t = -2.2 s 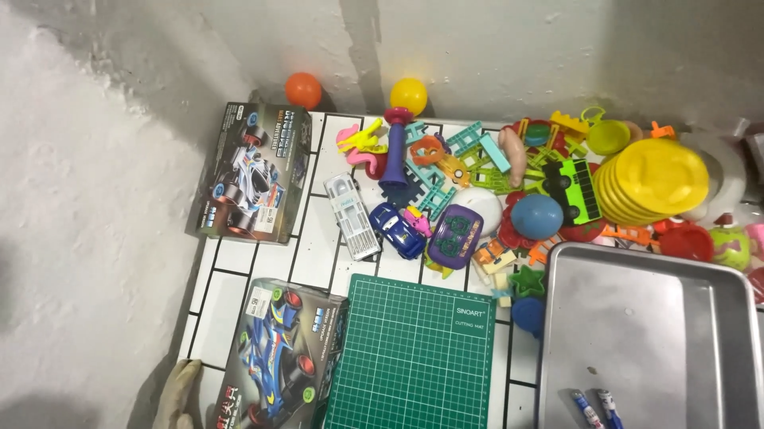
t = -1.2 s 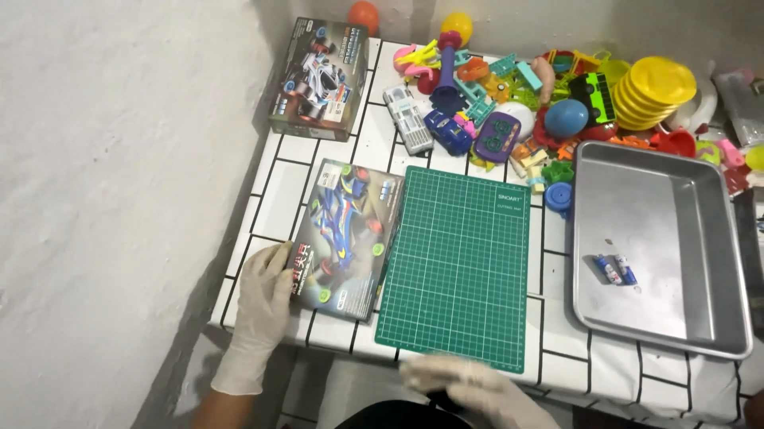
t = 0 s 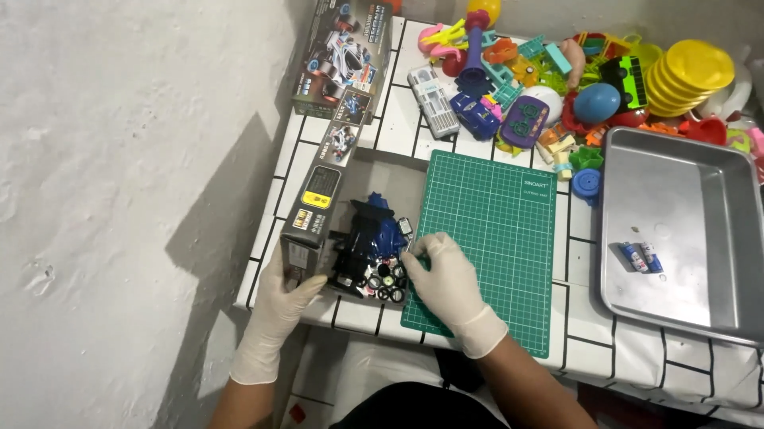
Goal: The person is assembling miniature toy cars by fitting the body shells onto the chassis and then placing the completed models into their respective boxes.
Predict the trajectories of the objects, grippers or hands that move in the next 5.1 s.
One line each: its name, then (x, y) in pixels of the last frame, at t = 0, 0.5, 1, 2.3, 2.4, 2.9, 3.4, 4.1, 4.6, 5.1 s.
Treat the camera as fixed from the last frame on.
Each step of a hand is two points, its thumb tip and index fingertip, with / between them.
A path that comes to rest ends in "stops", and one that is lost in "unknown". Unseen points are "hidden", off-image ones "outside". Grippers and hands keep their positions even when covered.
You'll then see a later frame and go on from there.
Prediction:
printed toy car box lid: (318, 194) (303, 181) (327, 191) (349, 192) (349, 192) (348, 202) (362, 203) (313, 204) (356, 201) (353, 198)
gray cardboard box base: (376, 224) (380, 218) (440, 220) (708, 165) (708, 159) (707, 125) (756, 162) (359, 195) (349, 195) (343, 194)
black toy car chassis: (357, 248) (363, 246) (424, 251) (628, 215) stops
blue car body shell: (384, 226) (391, 225) (443, 227) (642, 174) stops
left hand: (338, 278)/(303, 221) (326, 268)/(300, 228) (345, 274)/(334, 238) (355, 273)/(285, 236) (352, 274)/(286, 236) (354, 270)/(275, 253) (333, 286)/(273, 257) (317, 270)/(309, 235) (311, 254)/(298, 214) (309, 254)/(298, 218)
right hand: (402, 258)/(415, 261) (416, 241)/(422, 242) (483, 231)/(484, 218) (709, 161)/(740, 166) (699, 162)/(731, 175) (702, 177)/(721, 175) outside (393, 300)/(422, 217) (388, 279)/(404, 217) (376, 275)/(399, 220)

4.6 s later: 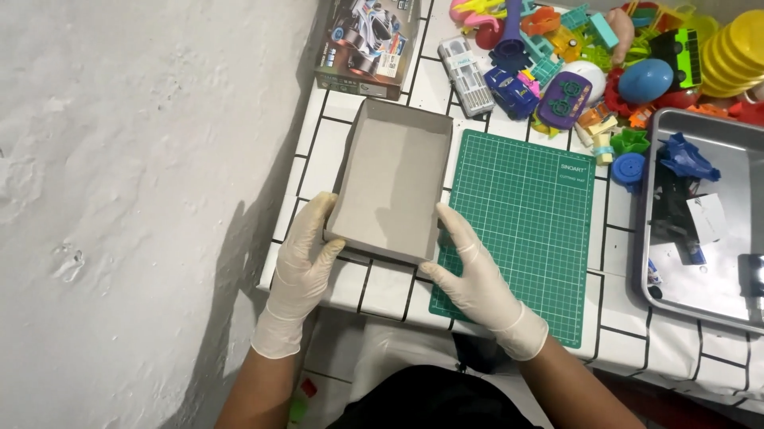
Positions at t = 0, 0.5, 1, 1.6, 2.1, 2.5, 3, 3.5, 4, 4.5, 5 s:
printed toy car box lid: (389, 185) (388, 180) (386, 180) (397, 181) (373, 178) stops
gray cardboard box base: (392, 180) (389, 177) (387, 176) (398, 179) (373, 177) stops
black toy car chassis: (671, 205) (671, 205) (671, 205) (671, 205) (671, 205) (727, 186) (728, 211) (526, 229) (531, 217) (518, 231) (517, 229)
left hand: (343, 240)/(330, 198) (338, 239)/(327, 201) (327, 236)/(321, 205) (342, 235)/(337, 215) (318, 235)/(323, 212) (336, 233)/(332, 217) (397, 252)/(387, 231) (506, 274)/(495, 228) (517, 270)/(513, 224) (504, 274)/(512, 232) (505, 275)/(510, 232)
right hand: (421, 268)/(439, 202) (408, 263)/(433, 205) (404, 265)/(422, 213) (425, 278)/(432, 234) (681, 239)/(692, 216) (761, 224)/outside outside (562, 199)/(557, 184) (569, 265)/(570, 253) (532, 283)/(528, 271) (603, 287)/(593, 298)

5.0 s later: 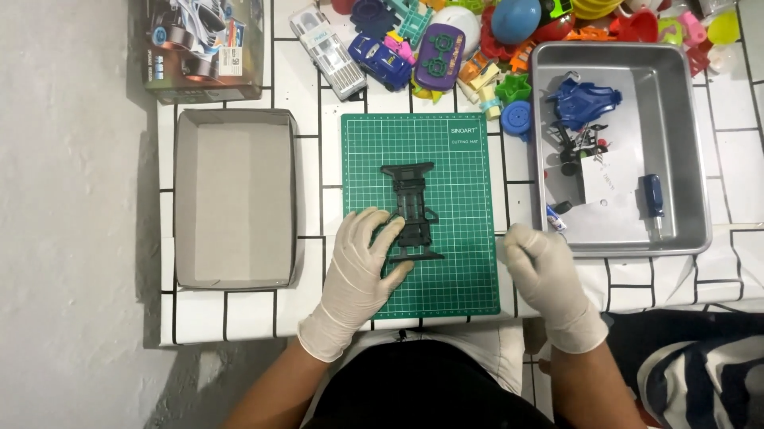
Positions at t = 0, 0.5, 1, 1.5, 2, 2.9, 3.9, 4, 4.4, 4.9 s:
flat black plastic car part: hidden hidden hidden hidden (524, 129) (366, 132) (361, 127) (361, 125) (370, 127) (374, 128)
right hand: (509, 248)/(502, 261) (592, 160)/(591, 146) (593, 165)/(597, 158) (568, 138)/(571, 139) (528, 139)/(519, 128) (378, 128)/(373, 123) (372, 131)/(362, 121) (373, 131)/(363, 120) (380, 132)/(372, 122) (583, 122)/(580, 108)

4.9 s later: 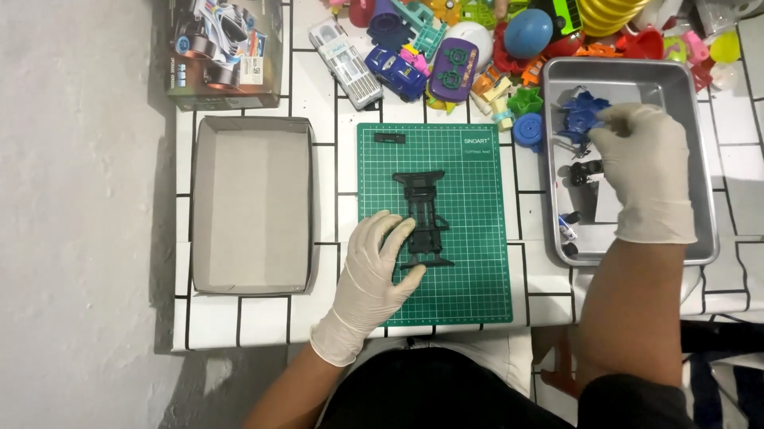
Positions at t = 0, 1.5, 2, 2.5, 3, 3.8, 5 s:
blue car body shell: (584, 117) (584, 117) (584, 117) (584, 117) (587, 115) (647, 111) (461, 217)
narrow black plastic car clip: hidden (463, 139) (422, 138) stops
right hand: (594, 134)/(592, 121) (468, 147)/(465, 130) (423, 146)/(421, 133) (465, 133)/(460, 123) (574, 150)/(585, 126) (662, 120)/(658, 120) (467, 262)/(468, 222)

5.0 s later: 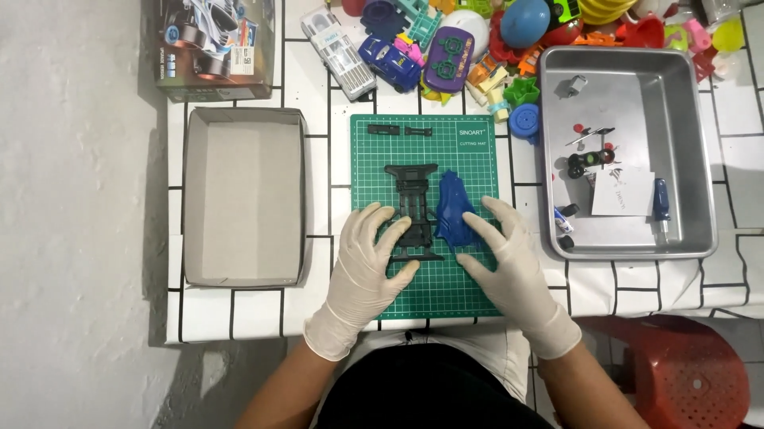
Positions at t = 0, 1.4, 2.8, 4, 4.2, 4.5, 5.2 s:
black toy car chassis: (413, 212) (428, 212) (454, 224) stops
blue car body shell: (455, 210) (485, 212) stops
small black toy wheel: hidden hidden (475, 133) hidden hidden hidden (492, 130)
small black toy wheel: hidden (583, 173) (514, 161) (484, 148) stops
left hand: (417, 262)/(410, 219) (416, 249)/(409, 219) (489, 137)/(486, 133) (477, 118)/(472, 116) (475, 121)/(471, 115) (476, 119)/(474, 115) (584, 158)/(591, 156)
right hand: (461, 256)/(462, 215) (576, 180)/(579, 157) (512, 170)/(516, 148) (489, 153)/(488, 144) (488, 154)/(487, 144) (491, 158)/(491, 145) (611, 168)/(607, 150)

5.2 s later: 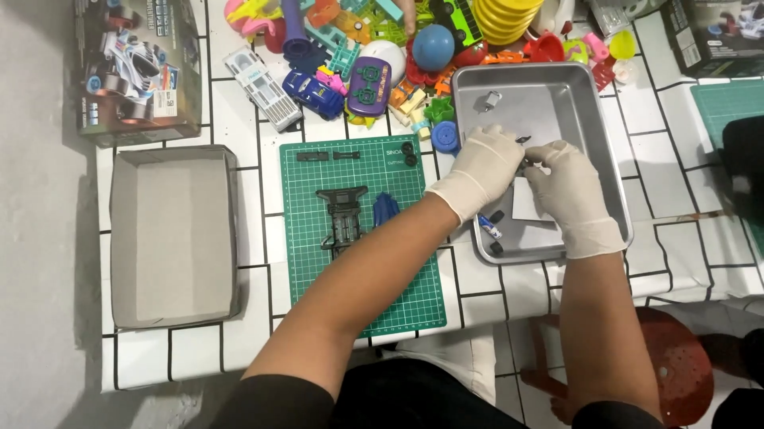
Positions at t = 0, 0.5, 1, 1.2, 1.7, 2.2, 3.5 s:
small black toy wheel: (529, 161) (533, 160) (536, 161) (532, 166) (442, 164) (383, 159) hidden
white paper slip: (528, 200) (528, 200) (528, 200) (528, 200) (528, 200) (528, 200) (515, 209)
left hand: (505, 164)/(512, 162) (508, 160)/(512, 168) (503, 164)/(505, 168) (499, 168)/(504, 172) (409, 146)/(408, 130) (374, 151)/(379, 138) (393, 144)/(398, 126)
right hand: (528, 172)/(522, 156) (526, 166)/(524, 155) (537, 170)/(541, 153) (532, 175)/(539, 158) (444, 173)/(445, 153) (387, 170)/(386, 157) (539, 192)/(517, 171)

